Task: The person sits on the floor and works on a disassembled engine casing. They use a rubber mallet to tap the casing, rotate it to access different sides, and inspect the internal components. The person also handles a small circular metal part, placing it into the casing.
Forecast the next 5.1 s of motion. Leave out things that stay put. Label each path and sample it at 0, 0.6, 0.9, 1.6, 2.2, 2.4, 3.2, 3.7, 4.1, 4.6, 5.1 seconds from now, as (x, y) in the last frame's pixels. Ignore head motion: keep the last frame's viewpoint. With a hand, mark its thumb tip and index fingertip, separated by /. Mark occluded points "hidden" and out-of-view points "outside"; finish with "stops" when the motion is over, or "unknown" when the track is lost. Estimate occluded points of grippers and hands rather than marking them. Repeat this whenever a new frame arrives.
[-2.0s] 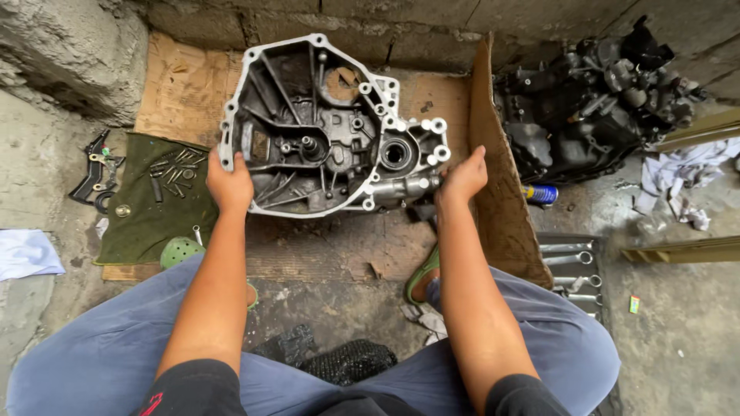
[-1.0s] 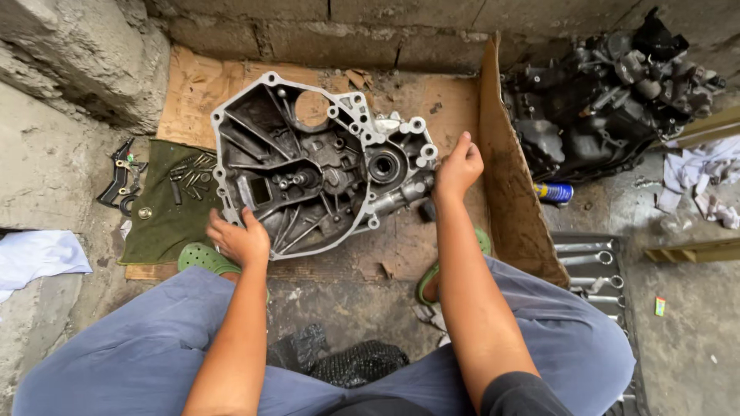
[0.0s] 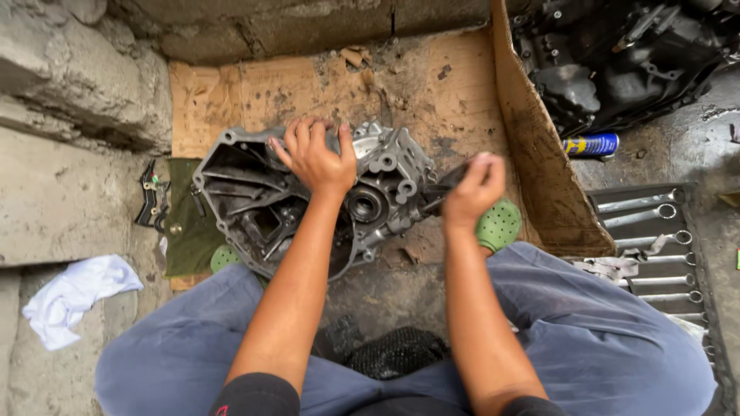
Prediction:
silver metal engine casing: (314, 199) (324, 195) (326, 190) (347, 149) (326, 155) (316, 158) (313, 192) (324, 205) (340, 209) (374, 217) (355, 217)
left hand: (345, 128)/(331, 131) (343, 132)/(329, 133) (346, 127)/(334, 127) (396, 90)/(381, 92) (351, 157)/(317, 149) (343, 154)/(301, 155) (328, 210)/(302, 217) (354, 227)/(320, 234) (393, 254)/(353, 259) (441, 286)/(410, 272) (331, 242)/(328, 249)
right hand: (482, 151)/(471, 163) (424, 148)/(412, 153) (429, 159)/(416, 160) (439, 172)/(416, 168) (416, 177)/(405, 182) (408, 181)/(405, 188) (418, 174)/(407, 187) (420, 177)/(409, 181) (391, 159)/(387, 172) (410, 191)/(422, 200) (393, 211)/(415, 218)

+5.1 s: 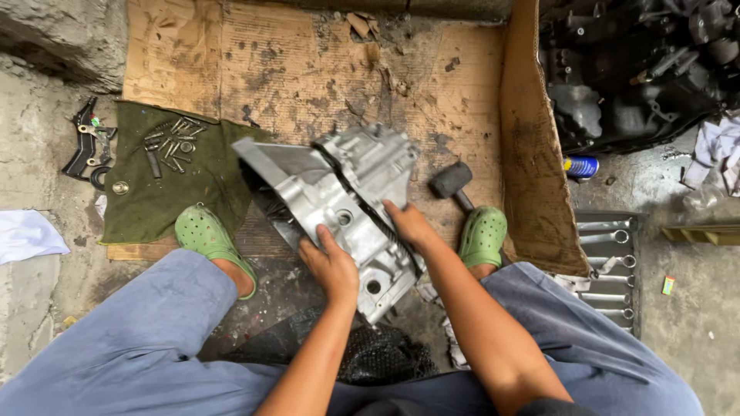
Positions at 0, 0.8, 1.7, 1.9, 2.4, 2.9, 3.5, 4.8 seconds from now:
silver metal engine casing: (345, 202) (358, 209) (345, 206) (345, 213) (348, 212) (350, 211) (339, 194) (291, 126)
left hand: (321, 229)/(312, 234) (323, 193)/(308, 189) (360, 166)/(333, 151) (363, 165)/(334, 149) (362, 168)/(334, 150) (365, 170)/(339, 158) (330, 127)/(314, 135) (238, 51)/(239, 56)
right hand: (384, 202)/(401, 211) (387, 242)/(387, 253) (354, 257)/(350, 277) (423, 252)/(426, 262) (411, 263)/(392, 256) (413, 253)/(389, 244) (426, 256)/(402, 249) (359, 141)/(400, 122)

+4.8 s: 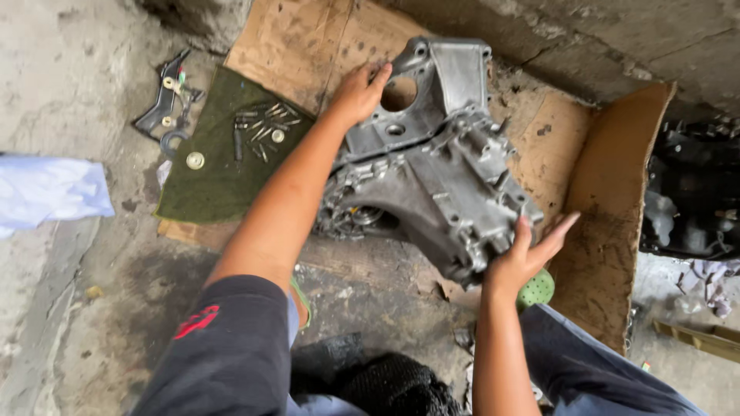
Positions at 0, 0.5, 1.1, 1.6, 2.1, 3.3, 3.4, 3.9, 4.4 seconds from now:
silver metal engine casing: (428, 162) (405, 132) (392, 118) (395, 116) (397, 109) (392, 113) (394, 111) (392, 106) (411, 121)
left hand: (391, 63)/(373, 60) (371, 113)/(360, 105) (355, 96)/(338, 76) (319, 102)/(303, 97) (310, 108)/(304, 101) (308, 108)/(298, 102) (273, 117)/(267, 122) (289, 143)/(305, 159) (312, 168)/(327, 180)
right hand: (523, 217)/(563, 208) (470, 137)/(488, 115) (452, 39)/(461, 43) (455, 28)/(464, 27) (455, 40)/(459, 40) (458, 36)/(463, 35) (483, 42)/(483, 38) (447, 88)/(495, 52) (448, 107)/(503, 32)

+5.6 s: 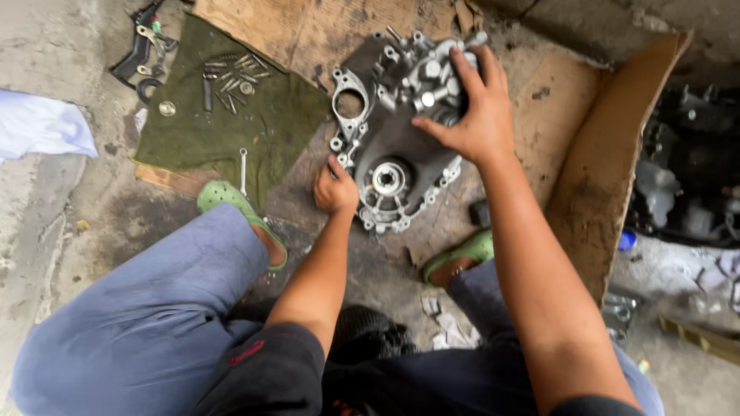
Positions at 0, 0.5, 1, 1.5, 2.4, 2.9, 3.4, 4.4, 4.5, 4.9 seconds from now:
silver metal engine casing: (399, 129) (404, 127) (408, 130) (404, 135) (413, 132) (404, 122) (396, 120) (405, 137) (409, 136) (443, 140)
left hand: (332, 154)/(332, 166) (333, 160)/(333, 167) (332, 145)/(333, 161) (331, 157)/(328, 169) (343, 150)/(340, 159) (354, 155)/(346, 157) (359, 105)/(345, 110) (417, 23)/(409, 32) (415, 20)/(405, 27) (468, 83)/(447, 31)
right hand: (420, 122)/(456, 50) (428, 121)/(453, 58) (466, 186)/(458, 194) (441, 201)/(426, 213) (478, 165)/(500, 171) (436, 85)/(482, 46) (435, 81)/(479, 41) (422, 76)/(475, 44) (427, 74)/(479, 38) (595, 189)/(610, 178)

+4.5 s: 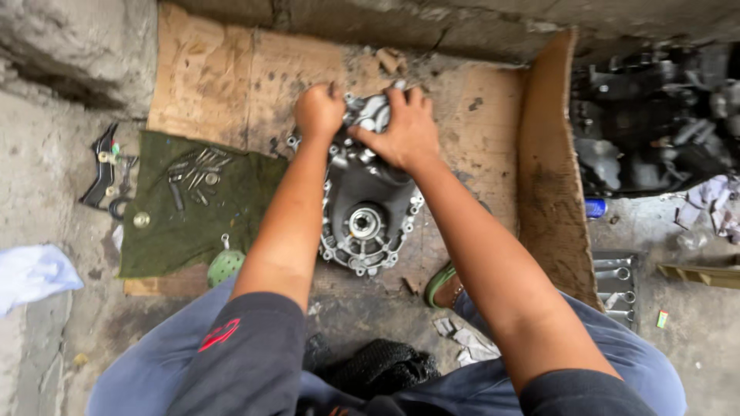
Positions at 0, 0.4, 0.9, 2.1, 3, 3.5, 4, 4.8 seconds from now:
silver metal engine casing: (364, 183) (395, 180) (416, 172) (418, 173) (419, 169) (413, 172) (407, 173) (408, 178)
black rubber mallet: (469, 222) (469, 222) (463, 242) (440, 171) (421, 150) (548, 98) (570, 48) (433, 102)
left hand: (339, 86)/(332, 93) (396, 128)/(364, 93) (390, 142)/(361, 106) (399, 138)/(371, 100) (402, 135)/(373, 100) (398, 117)/(366, 95) (380, 108)/(365, 100) (377, 107)/(357, 100)
right hand: (360, 130)/(395, 89) (540, 180)/(550, 166) (470, 263)/(479, 252) (448, 200)/(457, 182) (438, 179)/(449, 155) (503, 136)/(518, 119) (523, 98)/(536, 88) (463, 141)/(469, 124)

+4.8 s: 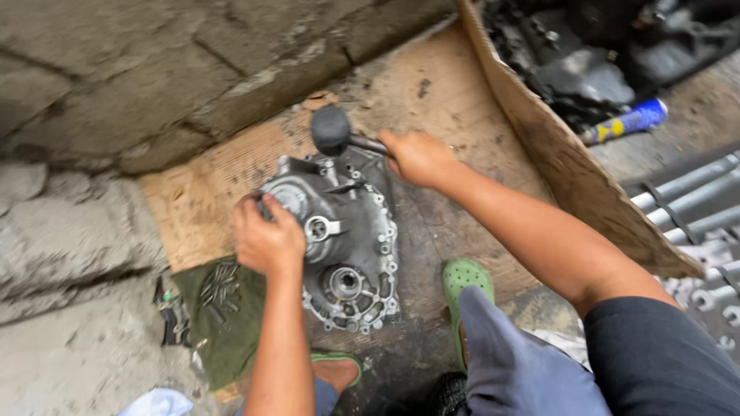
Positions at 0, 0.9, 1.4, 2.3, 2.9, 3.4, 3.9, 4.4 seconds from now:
silver metal engine casing: (335, 237) (336, 230) (335, 231) (332, 235) (314, 249) (306, 256) stops
black rubber mallet: (345, 136) (447, 164) (405, 185) (417, 206) (429, 123) (324, 104) (294, 141) (320, 180)
left hand: (268, 195)/(253, 197) (312, 207)/(260, 189) (312, 206)/(260, 190) (315, 203)/(260, 186) (291, 185)/(257, 182) (238, 293)/(250, 295) (264, 301)/(269, 303) (311, 295)/(308, 297)
right hand: (387, 159)/(383, 140) (471, 201)/(467, 179) (438, 216)/(426, 195) (456, 235)/(457, 224) (489, 152)/(484, 121) (251, 124)/outside (333, 207)/(347, 196) (363, 241)/(378, 232)

